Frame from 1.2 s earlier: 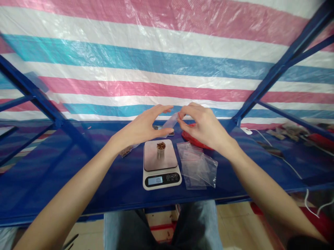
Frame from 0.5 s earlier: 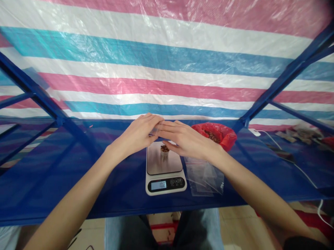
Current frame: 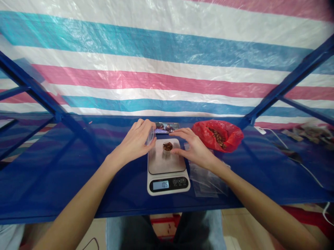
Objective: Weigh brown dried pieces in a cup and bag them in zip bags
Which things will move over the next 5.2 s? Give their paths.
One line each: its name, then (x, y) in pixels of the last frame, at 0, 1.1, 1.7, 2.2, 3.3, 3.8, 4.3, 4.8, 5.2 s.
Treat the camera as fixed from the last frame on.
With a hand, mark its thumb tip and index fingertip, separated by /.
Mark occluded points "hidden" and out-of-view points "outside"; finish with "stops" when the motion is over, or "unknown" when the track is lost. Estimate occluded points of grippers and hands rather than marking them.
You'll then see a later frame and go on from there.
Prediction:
small clear plastic cup: (168, 150) (156, 135) (152, 133) (177, 119) hidden hidden hidden (187, 135) (187, 135)
clear zip bag: (152, 135) (150, 136) (148, 136) (143, 137) (165, 146) (165, 149) (169, 149) (169, 155) (170, 156)
left hand: (154, 137)/(155, 132) (152, 137)/(155, 132) (153, 138)/(154, 131) (150, 128)/(150, 127) (177, 147)/(169, 135) (166, 132)/(165, 142) (167, 133)/(165, 140) (174, 140)/(169, 148) (177, 144)/(171, 152)
right hand: (168, 151)/(168, 136) (156, 139)/(157, 133) (154, 136)/(141, 132) (183, 114)/(173, 114) (173, 133)/(176, 143) (173, 137)/(176, 146) (174, 135)/(176, 143) (172, 141)/(172, 148) (171, 142)/(179, 153)

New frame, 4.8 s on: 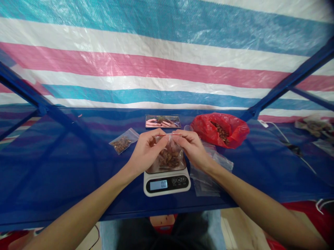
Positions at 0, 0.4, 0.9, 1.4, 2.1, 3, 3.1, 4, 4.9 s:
clear zip bag: (169, 153) (169, 154) (157, 133) (121, 140) stops
left hand: (174, 136)/(168, 145) (178, 141)/(171, 149) (156, 120)/(157, 127) (130, 130)/(127, 127) (121, 117)/(122, 121) (122, 120)/(123, 123) (123, 120)/(124, 123) (125, 122)/(125, 126) (125, 123)/(126, 126)
right hand: (171, 138)/(172, 144) (171, 139)/(179, 151) (178, 136)/(175, 144) (217, 119)/(216, 121) (210, 126)/(198, 120) (213, 118)/(208, 120) (214, 116)/(209, 119) (188, 126)/(187, 125) (188, 126)/(183, 127)

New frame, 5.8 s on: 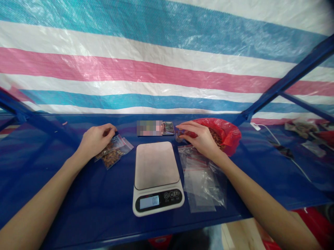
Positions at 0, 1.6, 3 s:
right hand: (180, 134)/(175, 129) (208, 123)/(202, 123) (197, 126)/(192, 125)

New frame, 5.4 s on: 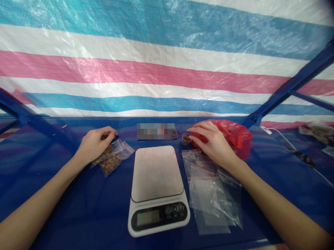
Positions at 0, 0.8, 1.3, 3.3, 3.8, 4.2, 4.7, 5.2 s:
right hand: (192, 134)/(187, 132) (217, 135)/(203, 130) (209, 134)/(198, 131) (225, 136)/(208, 137) (217, 128)/(211, 131) (222, 126)/(219, 126) (185, 139)/(180, 142) (185, 140)/(176, 138)

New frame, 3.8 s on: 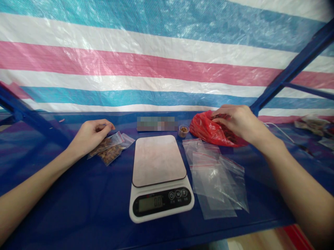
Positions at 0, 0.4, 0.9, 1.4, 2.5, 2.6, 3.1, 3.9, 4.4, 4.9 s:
right hand: (217, 116)/(211, 120) (222, 113)/(219, 114) (185, 127)/(180, 131) (186, 129)/(176, 127) (186, 129)/(186, 132) (185, 130)/(185, 131) (221, 127)/(207, 126) (218, 132)/(202, 130) (220, 136)/(210, 137) (213, 135)/(207, 136)

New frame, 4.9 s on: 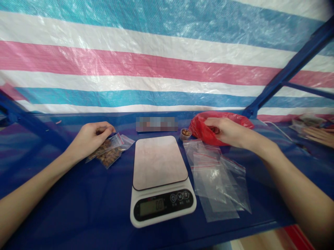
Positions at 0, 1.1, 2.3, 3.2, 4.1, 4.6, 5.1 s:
small clear plastic cup: (185, 134) (185, 134) (185, 134) (185, 134) (185, 134) (188, 137) (189, 141)
right hand: (213, 135)/(207, 136) (209, 135)/(207, 137) (190, 131)/(186, 130) (187, 132)/(182, 133) (190, 130)/(186, 132) (185, 138)/(179, 120) (184, 137)/(180, 120)

